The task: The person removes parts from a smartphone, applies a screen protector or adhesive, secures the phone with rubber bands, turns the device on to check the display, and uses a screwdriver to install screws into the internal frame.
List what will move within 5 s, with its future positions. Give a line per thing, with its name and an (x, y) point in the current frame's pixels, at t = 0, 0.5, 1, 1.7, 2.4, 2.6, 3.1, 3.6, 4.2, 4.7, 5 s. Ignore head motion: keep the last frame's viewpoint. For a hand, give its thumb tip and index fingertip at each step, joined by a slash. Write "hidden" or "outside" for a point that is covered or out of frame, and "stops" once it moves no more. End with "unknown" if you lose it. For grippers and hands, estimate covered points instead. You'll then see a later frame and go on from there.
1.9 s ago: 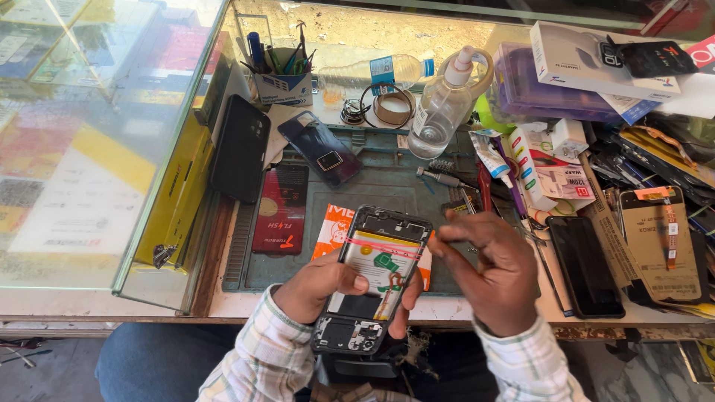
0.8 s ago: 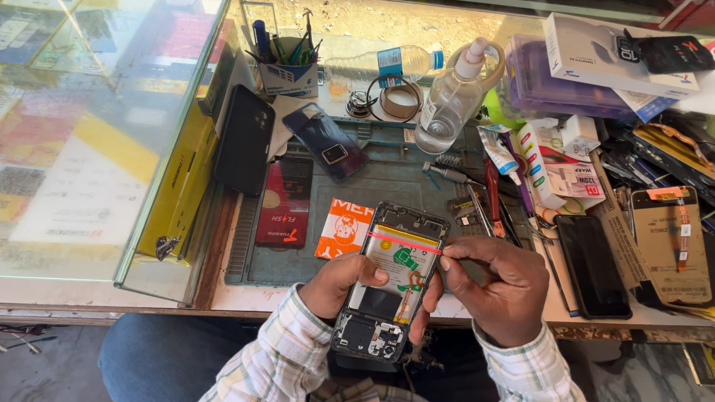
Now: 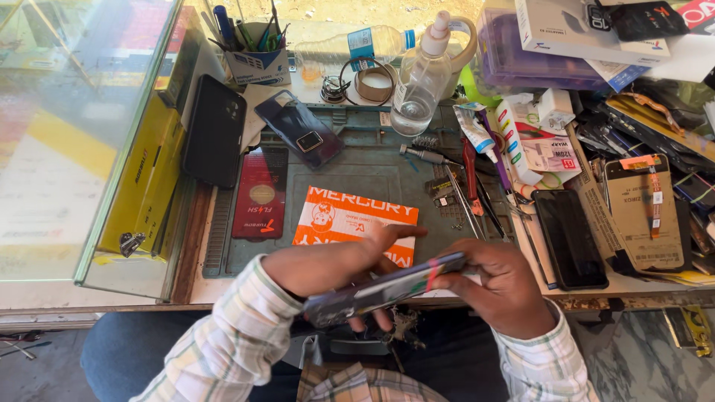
opened smartphone with exposed battery: (383, 289) (348, 218) (310, 215) (316, 216) (353, 247) (347, 245) (362, 262) (377, 242) (347, 240) (400, 272) (382, 246)
pink rubber band: (431, 275) (387, 251) (343, 250) (343, 254) (351, 292) (346, 289) (344, 305) (345, 296) (347, 284) hidden hidden
pink rubber band: hidden hidden hidden hidden (398, 207) (392, 212) (450, 199) (352, 241) (417, 216) (409, 239) (360, 289)
left hand: (384, 230)/(417, 242) (349, 205)/(352, 163) (301, 200)/(322, 164) (316, 202)/(334, 169) (356, 236)/(389, 221) (351, 232)/(384, 228) (374, 262)/(396, 263) (379, 272)/(391, 227) (369, 245)/(389, 215) (381, 297)/(407, 241) (380, 262)/(387, 214)
right hand: (441, 283)/(438, 267) (410, 258)/(400, 249) (537, 186)/(544, 183) (533, 179)/(540, 181) (404, 210)/(405, 201) (402, 212)/(404, 202) (468, 195)/(462, 186) (376, 274)/(358, 253) (632, 206)/(569, 215) (470, 257)/(409, 193) (391, 381)/(359, 328)

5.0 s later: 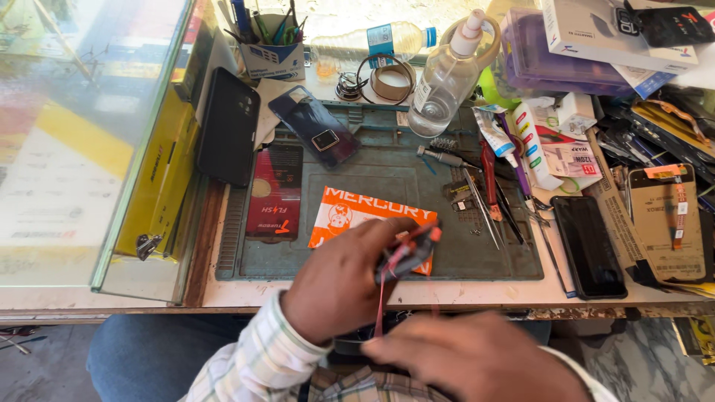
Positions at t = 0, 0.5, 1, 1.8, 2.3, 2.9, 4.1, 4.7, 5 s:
opened smartphone with exposed battery: (407, 252) (388, 242) (396, 256) (411, 255) (393, 276) (392, 270) (398, 264) (411, 240) (417, 236)
pink rubber band: hidden hidden hidden hidden (384, 324) (383, 316) (391, 311) (422, 286) (432, 282)
pink rubber band: (382, 296) (434, 236) (454, 234) (413, 255) (402, 235) (400, 233) (405, 226) (400, 201) (408, 198)
left hand: (404, 269)/(413, 220) (408, 291)/(417, 265) (424, 296)/(428, 233) (424, 301)/(435, 245) (419, 277)/(433, 257) (377, 227)/(429, 244) (365, 223)/(430, 233) (374, 214)/(367, 173) (387, 231)/(375, 167)
right hand: (414, 394)/(382, 338) (541, 240)/(534, 261) (649, 191)/(472, 171) (441, 273)/(451, 259) (443, 254)/(447, 239) (440, 251)/(443, 235) (448, 242)/(445, 220) (441, 263)/(408, 225) (470, 248)/(407, 234)

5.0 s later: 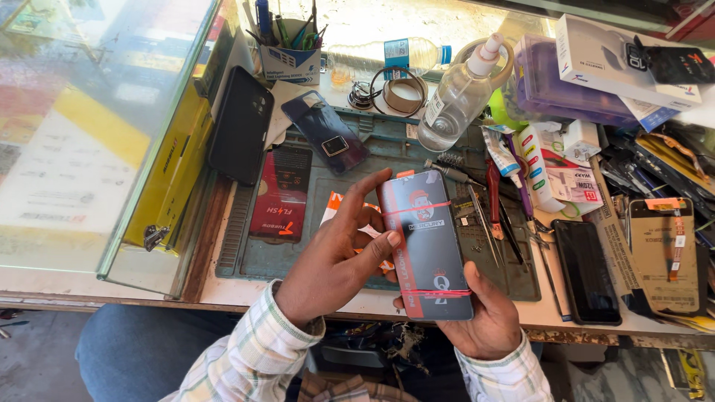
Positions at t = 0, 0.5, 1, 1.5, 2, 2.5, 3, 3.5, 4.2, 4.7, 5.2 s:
opened smartphone with exposed battery: (426, 246) (417, 250) (418, 253) (434, 249) (442, 247) (440, 248) (447, 241) (401, 229) (378, 235) (384, 235) (386, 237)
pink rubber band: (438, 293) (424, 293) (426, 300) (439, 297) (441, 295) (437, 295) (446, 287) (443, 252) (414, 249) (421, 246) (423, 246)
pink rubber band: (419, 208) (409, 216) (414, 223) (433, 219) (444, 217) (442, 217) (448, 208) (381, 215) (353, 226) (359, 230) (360, 230)
left hand: (398, 238)/(390, 174) (415, 259)/(384, 172) (424, 284)/(384, 173) (420, 282)/(376, 169) (409, 261)/(394, 177) (408, 265)/(395, 181) (392, 260)/(391, 192) (314, 226)/(313, 193) (334, 259)/(327, 199) (342, 262)/(337, 211) (344, 264)/(336, 208)
right hand: (477, 261)/(414, 243) (457, 256)/(412, 239) (454, 259)/(413, 242) (478, 259)/(436, 236) (488, 254)/(441, 228) (481, 252)/(438, 226) (484, 244)/(433, 219) (400, 271)/(411, 201) (466, 234)/(477, 203) (556, 237)/(561, 231) (488, 220)/(496, 215)

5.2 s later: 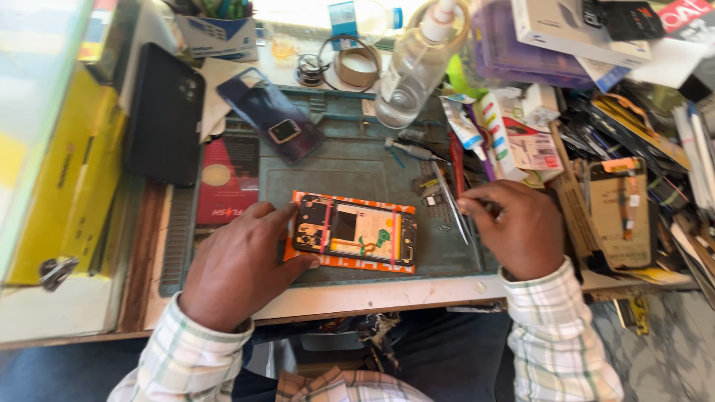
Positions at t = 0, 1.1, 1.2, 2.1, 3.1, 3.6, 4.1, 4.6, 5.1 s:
silver precision screwdriver: (414, 148) (414, 148) (414, 148) (416, 151) (520, 205) (502, 217) (510, 221) (475, 253) (466, 261)
left hand: (312, 265)/(297, 204) (293, 243)/(288, 199) (291, 244)/(286, 201) (280, 221)/(314, 191) (312, 224)/(318, 200) (311, 224)/(319, 199) (317, 225)/(323, 203) (402, 274)/(395, 261) (402, 275)/(400, 273)
right hand: (461, 202)/(469, 196) (477, 185)/(478, 174) (485, 182)/(483, 173) (445, 168)/(446, 160) (508, 208)/(567, 179) (487, 224)/(532, 190) (497, 223)/(550, 195) (468, 261)/(511, 230) (458, 269)/(500, 236)

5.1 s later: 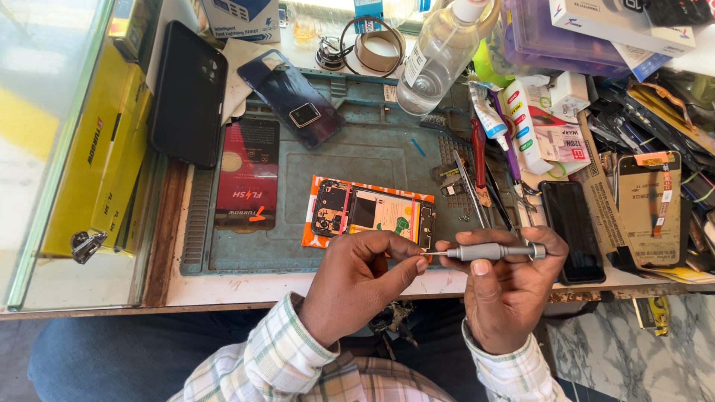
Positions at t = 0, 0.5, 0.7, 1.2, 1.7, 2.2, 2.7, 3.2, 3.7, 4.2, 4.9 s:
silver precision screwdriver: (489, 252) (515, 242) (521, 240) (542, 235) (527, 227) (529, 225) (494, 224) (481, 217) (481, 224) stops
left hand: (420, 265)/(419, 263) (339, 209)/(334, 200) (265, 174)/(261, 174) (246, 160)/(240, 160) (301, 179)/(295, 174) (306, 184)/(301, 180) (330, 210)/(312, 186) (337, 249)/(322, 172) stops
right hand: (479, 260)/(525, 227) (507, 247)/(554, 225) (510, 239)/(556, 221) (523, 234)/(580, 218) (509, 231)/(556, 206) (513, 228)/(562, 199) (482, 229)/(531, 191) (470, 224)/(513, 188) (468, 230)/(509, 195) (470, 230)/(507, 196) (464, 236)/(499, 198)

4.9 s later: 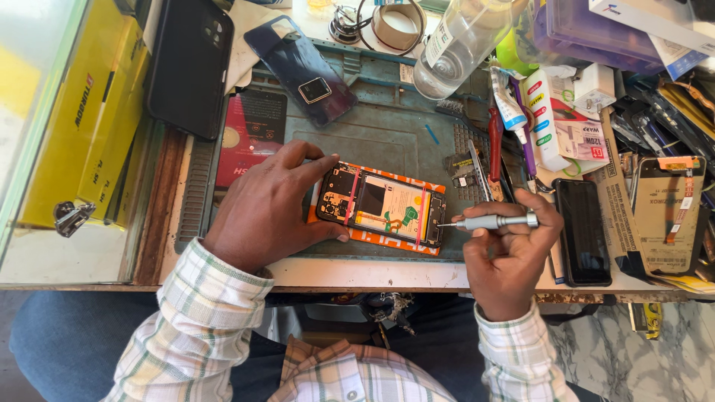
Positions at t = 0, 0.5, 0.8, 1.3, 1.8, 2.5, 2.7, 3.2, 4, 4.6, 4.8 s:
silver precision screwdriver: (492, 222) (474, 213) (470, 213) (467, 211) (474, 213) (474, 210) (481, 213) (555, 214) (533, 207) (509, 220) (502, 216)
right hand: (475, 229)/(518, 193) (458, 221)/(490, 172) (462, 223)/(484, 172) (458, 218)/(480, 169) (462, 220)/(489, 170) (463, 220)/(485, 170) (461, 220)/(485, 175) (539, 205)/(606, 190) (517, 202)/(567, 174) (500, 221)/(560, 186) (489, 216)/(544, 184)

